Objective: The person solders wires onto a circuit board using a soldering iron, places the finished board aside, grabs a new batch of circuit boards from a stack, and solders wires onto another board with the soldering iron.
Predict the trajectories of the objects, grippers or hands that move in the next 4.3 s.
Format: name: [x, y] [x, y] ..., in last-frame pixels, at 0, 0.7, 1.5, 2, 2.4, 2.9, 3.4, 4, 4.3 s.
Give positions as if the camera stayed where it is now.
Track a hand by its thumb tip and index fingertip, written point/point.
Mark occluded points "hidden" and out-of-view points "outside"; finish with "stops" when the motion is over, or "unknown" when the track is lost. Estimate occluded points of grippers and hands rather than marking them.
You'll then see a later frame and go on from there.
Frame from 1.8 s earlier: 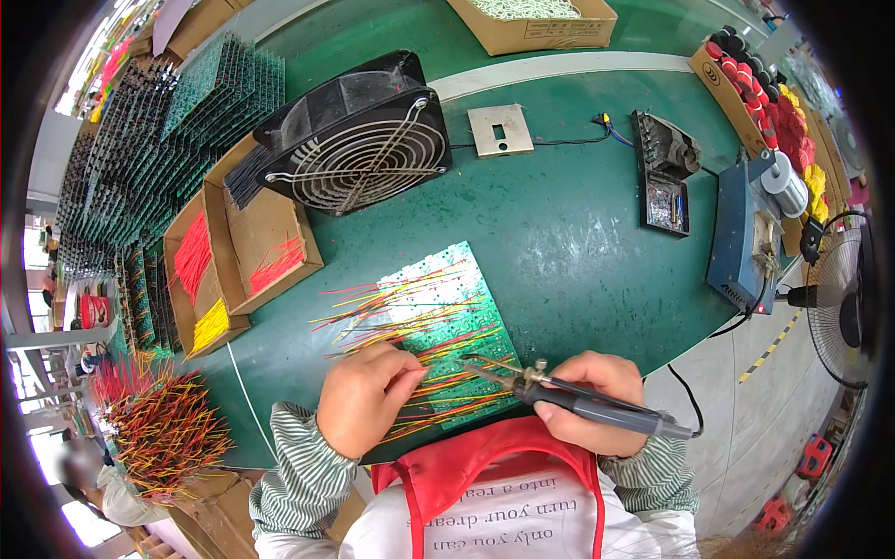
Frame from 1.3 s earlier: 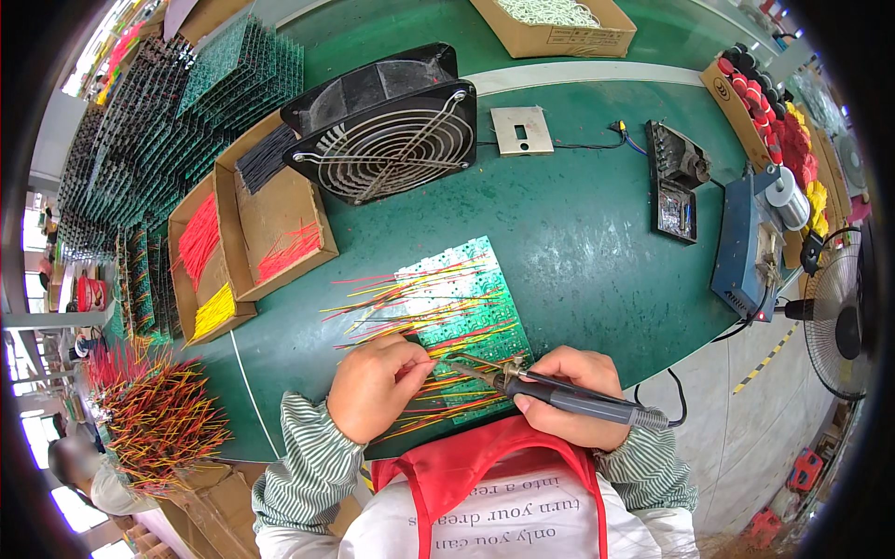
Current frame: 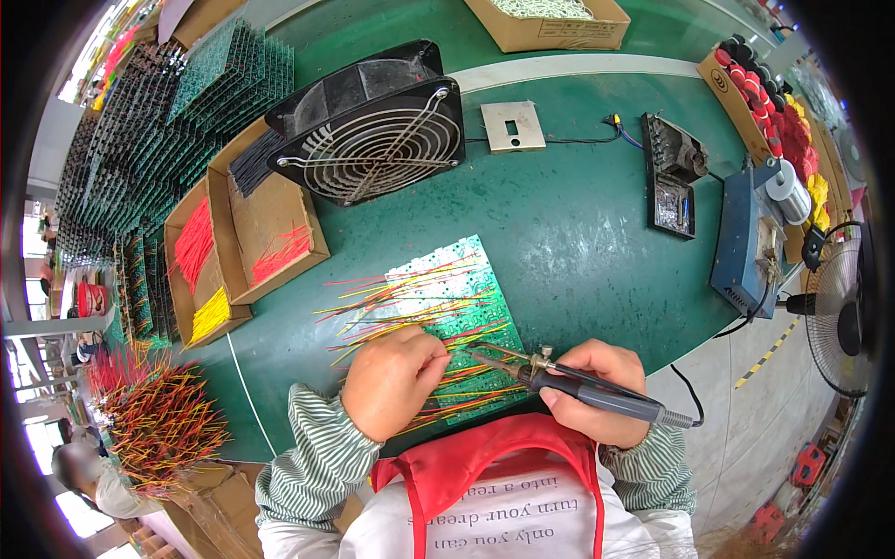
soldering iron: [576, 386] [600, 384] [609, 381] [621, 380] [617, 376] [628, 370] [627, 361] stops
small bunch of short red wires: hidden hidden hidden hidden hidden hidden [303, 252] [301, 239] [284, 223]
left hand: [444, 360]/[436, 358] [466, 351]/[461, 345] [466, 352]/[460, 348] [488, 343]/[482, 337] [490, 343]/[484, 339] [405, 338]/[402, 331] [308, 239]/[295, 238] [300, 241]/[299, 236] [289, 233]/[291, 227]
right hand: [547, 396]/[563, 374] [569, 389]/[582, 371] [579, 386]/[592, 368] [593, 381]/[606, 366] [589, 381]/[601, 366] [603, 373]/[619, 359] [602, 367]/[617, 352] stops

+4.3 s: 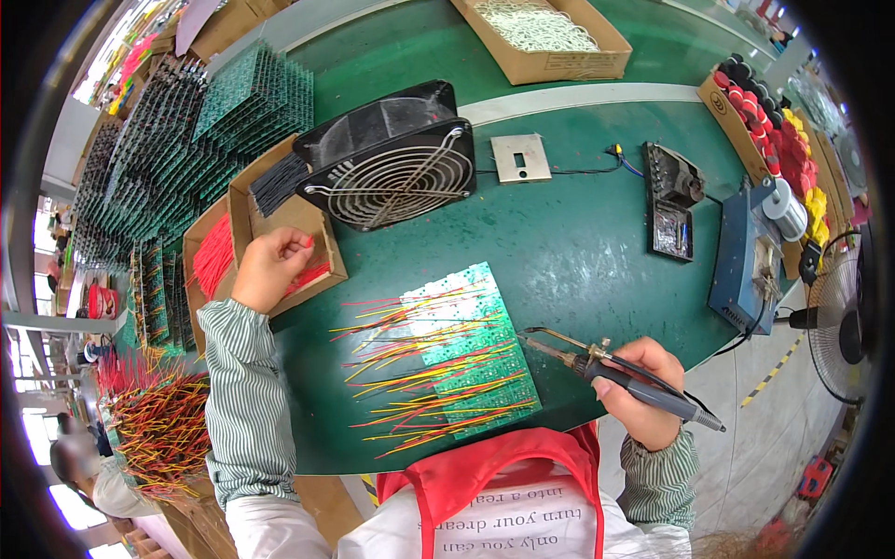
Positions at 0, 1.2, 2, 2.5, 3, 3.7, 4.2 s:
soldering iron: [624, 380] [624, 380] [603, 419] [571, 436] [560, 430] [645, 355] [719, 329]
small bunch of short red wires: [303, 243] [312, 234] [433, 396] [443, 407] [443, 405] [398, 383] [327, 388]
left hand: [308, 253]/[310, 247] [321, 238]/[317, 219] [424, 407]/[426, 397] [442, 412]/[434, 406] [444, 413]/[435, 406] [386, 394]/[382, 388] [318, 395]/[317, 390]
right hand: [597, 381]/[615, 368] [599, 383]/[614, 370] [575, 430]/[591, 408] [541, 443]/[556, 425] [530, 439]/[544, 422] [617, 368]/[630, 344] [706, 339]/[709, 320]

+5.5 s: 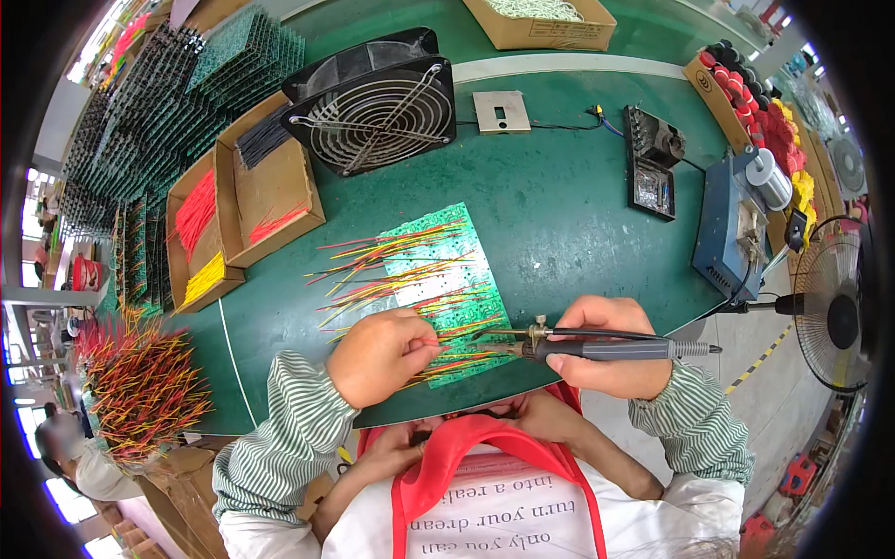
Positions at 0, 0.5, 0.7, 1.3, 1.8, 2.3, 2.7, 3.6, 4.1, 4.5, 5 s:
soldering iron: [587, 348] [580, 345] [575, 347] [572, 352] [591, 346] [607, 341] [603, 337] [597, 332] [593, 335] [631, 321] [615, 342]
small bunch of short red wires: [441, 348] [441, 344] [441, 343] [440, 342] [428, 345] [448, 329] [466, 334] [467, 335] [467, 335] [464, 336] [486, 332]
right hand: [555, 361]/[567, 342] [545, 359]/[556, 340] [539, 360]/[550, 341] [536, 364]/[546, 343] [560, 358]/[571, 339] [571, 356]/[582, 337] [570, 351]/[579, 331] [565, 347]/[573, 328] [562, 348]/[571, 327] [604, 333]/[614, 317] [587, 349]/[595, 335]

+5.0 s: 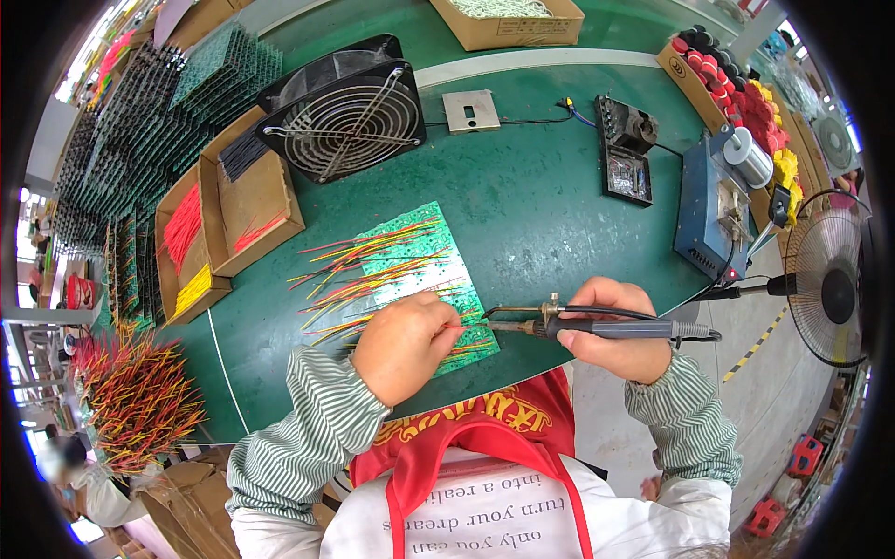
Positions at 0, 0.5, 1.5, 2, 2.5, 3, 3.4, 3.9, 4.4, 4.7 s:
soldering iron: [594, 328] [593, 330] [545, 409] [535, 404] [534, 403] [534, 405] [536, 402] [531, 341] [512, 344] [507, 332]
small bunch of short red wires: [466, 327] [468, 327] [414, 384] [416, 382] [417, 381] [417, 382] [417, 383] hidden hidden hidden
left hand: [455, 334]/[450, 328] [458, 332]/[453, 327] [409, 391]/[405, 383] [412, 388]/[407, 384] [412, 387]/[407, 385] [411, 390]/[406, 385] [410, 391]/[406, 386] [375, 384]/[372, 376] [284, 232]/[278, 229] [282, 229]/[276, 227]
right hand: [566, 337]/[574, 322] [566, 336]/[575, 323] [511, 418]/[524, 401] [502, 414]/[512, 397] [500, 414]/[512, 397] [500, 414]/[512, 397] [503, 413]/[516, 396] [508, 357]/[525, 332] [489, 358]/[503, 323] [479, 352]/[498, 311]

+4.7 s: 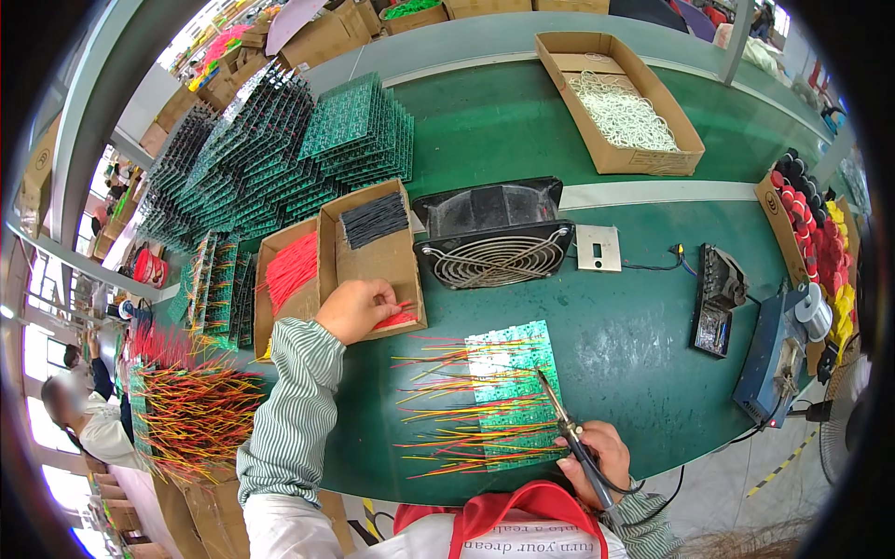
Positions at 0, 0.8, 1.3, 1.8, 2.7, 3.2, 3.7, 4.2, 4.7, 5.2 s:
soldering iron: [582, 456] [597, 453] [602, 450] [603, 449] [610, 505] [603, 500] [626, 499] [621, 497] [642, 496] [637, 495]
small bunch of short red wires: [400, 309] [395, 292] [386, 286] [374, 265] [511, 462] [512, 463] [530, 463] [536, 456] [542, 450] [551, 456]
left hand: [396, 312]/[390, 307] [394, 297]/[388, 297] [390, 285]/[388, 282] [381, 273]/[378, 274] [502, 468]/[496, 465] [501, 468]/[493, 464] [520, 467]/[515, 463] unknown
right hand: [554, 467]/[579, 438] [572, 464]/[597, 438] [578, 461]/[601, 435] [583, 462]/[606, 436] [582, 508]/[598, 494] [577, 504]/[593, 491] [599, 504]/[616, 491] [595, 500]/[611, 488] [616, 499]/[633, 487] [613, 497]/[629, 484]

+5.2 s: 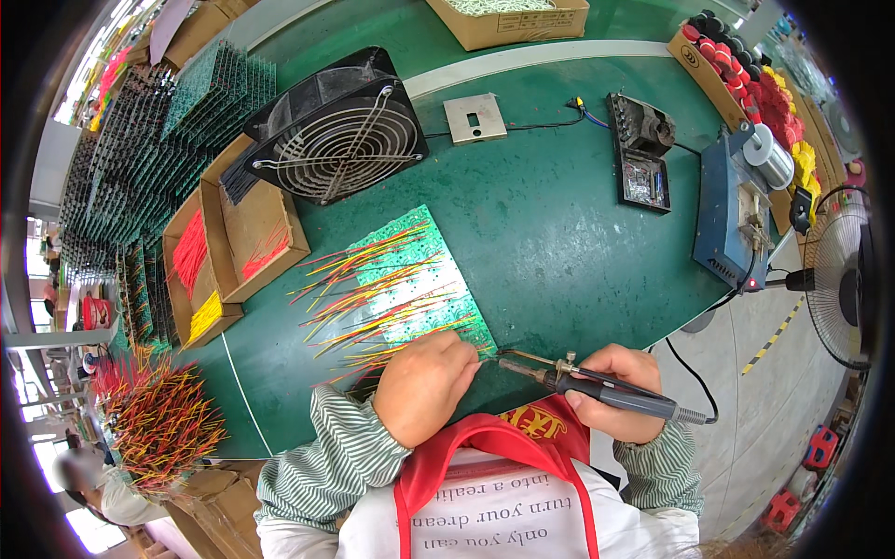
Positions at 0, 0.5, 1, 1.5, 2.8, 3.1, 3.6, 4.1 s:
soldering iron: [601, 391] [617, 378] [634, 343] [610, 304] [600, 274] stops
green circuit board with red and yellow wires: [418, 292] [418, 292] [414, 321] [101, 363] [123, 439] stops
batch of bare green circuit boards: [196, 88] [196, 88] [196, 88] [196, 88] [196, 88] [196, 88] [193, 71] [202, 65]
left hand: [473, 370]/[467, 365] [466, 367]/[459, 360] [374, 279]/[360, 261] [87, 432]/[83, 429] [154, 159]/[163, 169] [183, 110]/[191, 141] [175, 93]/[183, 128] [182, 83]/[192, 103]
right hand: [570, 398]/[587, 379] [587, 382]/[602, 366] [606, 348]/[619, 336] [595, 305]/[600, 288] [577, 269]/[589, 260] [580, 271]/[594, 261] stops

